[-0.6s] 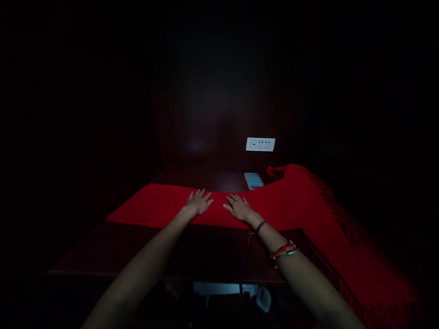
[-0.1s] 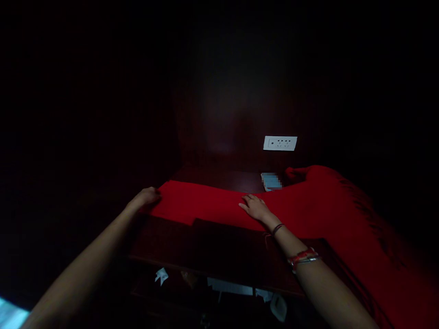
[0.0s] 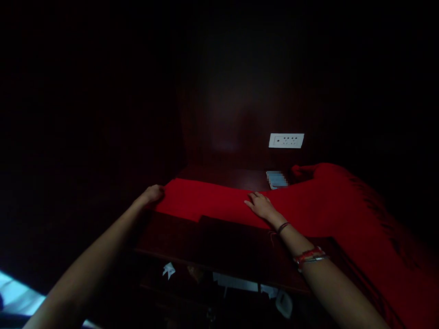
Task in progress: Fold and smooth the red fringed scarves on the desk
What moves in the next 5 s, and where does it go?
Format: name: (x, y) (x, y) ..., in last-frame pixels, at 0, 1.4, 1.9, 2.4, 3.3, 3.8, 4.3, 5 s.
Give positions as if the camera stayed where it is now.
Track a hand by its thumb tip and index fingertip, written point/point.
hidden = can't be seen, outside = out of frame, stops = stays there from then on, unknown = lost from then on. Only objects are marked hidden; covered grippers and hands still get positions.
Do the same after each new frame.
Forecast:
red fringed scarf: (240, 205) (224, 200) (223, 199) (224, 199) (221, 201) (223, 201) (222, 201) (221, 204)
left hand: (162, 194)/(167, 193) (189, 182)/(189, 179) (188, 183)/(187, 180) (192, 182)/(191, 176) unknown
right hand: (244, 201)/(248, 194) (260, 212)/(259, 199) unknown

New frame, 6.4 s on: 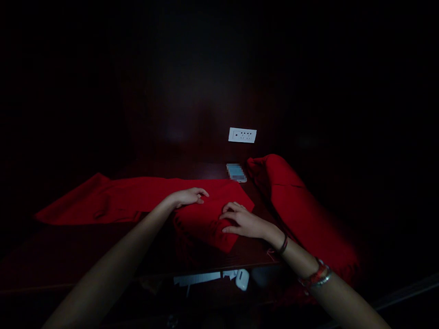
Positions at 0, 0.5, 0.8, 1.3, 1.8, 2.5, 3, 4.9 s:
red fringed scarf: (180, 201) (180, 206) (179, 209) (176, 208) (177, 205) (173, 208) (177, 205) (179, 205)
left hand: (203, 202)/(209, 198) (190, 203)/(194, 195) (200, 201)/(195, 202) (188, 201)/(186, 198) (217, 182)/(213, 183) (203, 186)/(203, 186) (205, 181)/(204, 182) (210, 201)/(202, 188)
right hand: (223, 231)/(218, 221) (222, 237)/(217, 234) (235, 196)/(236, 195) (228, 194)/(231, 187) (225, 218)/(220, 193) (223, 207)/(218, 202) (232, 202)/(232, 194) (224, 187)/(224, 185)

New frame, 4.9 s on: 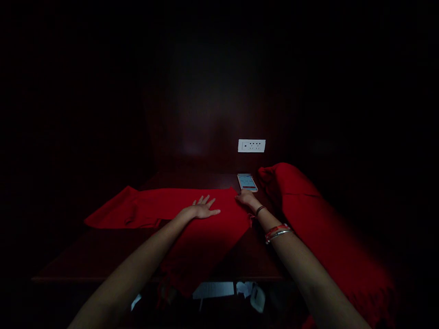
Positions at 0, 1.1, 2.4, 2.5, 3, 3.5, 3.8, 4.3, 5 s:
left hand: (220, 211)/(214, 198) (205, 201)/(203, 198) (215, 204)/(215, 195) (212, 200)/(214, 194) (207, 206)/(206, 199) (220, 226)/(224, 211) (219, 212)/(222, 202) (208, 201)/(205, 194) (176, 194)/(168, 191)
right hand: (235, 197)/(234, 195) (221, 202)/(218, 198) (244, 195)/(241, 191) (244, 192)/(240, 188) (236, 196)/(240, 191) (249, 199)/(245, 195) (227, 203)/(227, 193) (222, 208)/(222, 196) (220, 211)/(224, 200)

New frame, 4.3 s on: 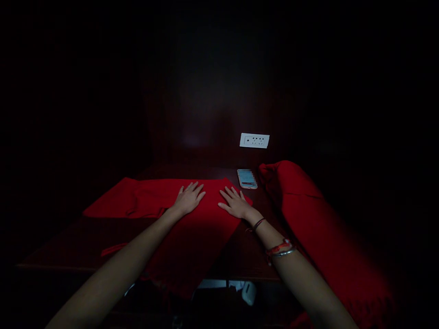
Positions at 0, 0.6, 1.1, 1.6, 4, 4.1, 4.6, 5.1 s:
red fringed scarf: (192, 210) (192, 207) (189, 207) (186, 206) (197, 205) (197, 206) (200, 205) (200, 206)
left hand: (205, 194)/(203, 187) (173, 185)/(165, 182) unknown
right hand: (219, 203)/(221, 191) (217, 206)/(222, 194) (206, 197)/(213, 192) (178, 202)/(185, 192) (234, 181)/(237, 182) stops

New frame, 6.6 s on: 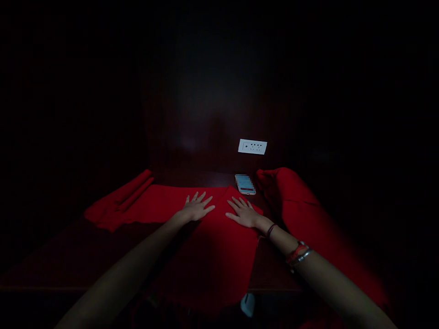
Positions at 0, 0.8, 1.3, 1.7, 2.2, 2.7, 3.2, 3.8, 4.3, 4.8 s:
red fringed scarf: (202, 219) (205, 217) (200, 219) (195, 215) (216, 224) (212, 229) (212, 222) (213, 217) (199, 206) (166, 209)
left hand: (215, 207)/(212, 197) (157, 188)/(148, 176) (120, 202)/(111, 202) unknown

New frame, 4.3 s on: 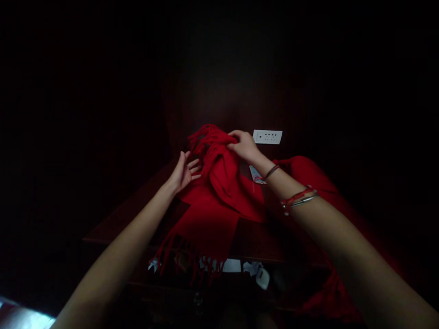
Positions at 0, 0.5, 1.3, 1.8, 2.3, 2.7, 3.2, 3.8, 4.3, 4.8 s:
red fringed scarf: (216, 190) (189, 192) (209, 197) (207, 203) (216, 202) (215, 201) (209, 205) (209, 211) stops
left hand: (195, 157)/(197, 156) (134, 142)/(133, 138) (163, 173)/(163, 170) (222, 195)/(219, 186) (229, 190)/(227, 183) (229, 182)/(226, 186) (204, 225)/(210, 190) (236, 216)/(228, 203) (236, 197)/(229, 186) unknown
right hand: (229, 148)/(225, 141) (247, 184)/(247, 183) (262, 203)/(254, 196) (243, 189)/(244, 192) (251, 179)/(246, 184) (250, 192)/(252, 190) (268, 186)/(266, 182) (238, 194)/(242, 186) (243, 192)/(244, 184) (239, 196)/(236, 189)

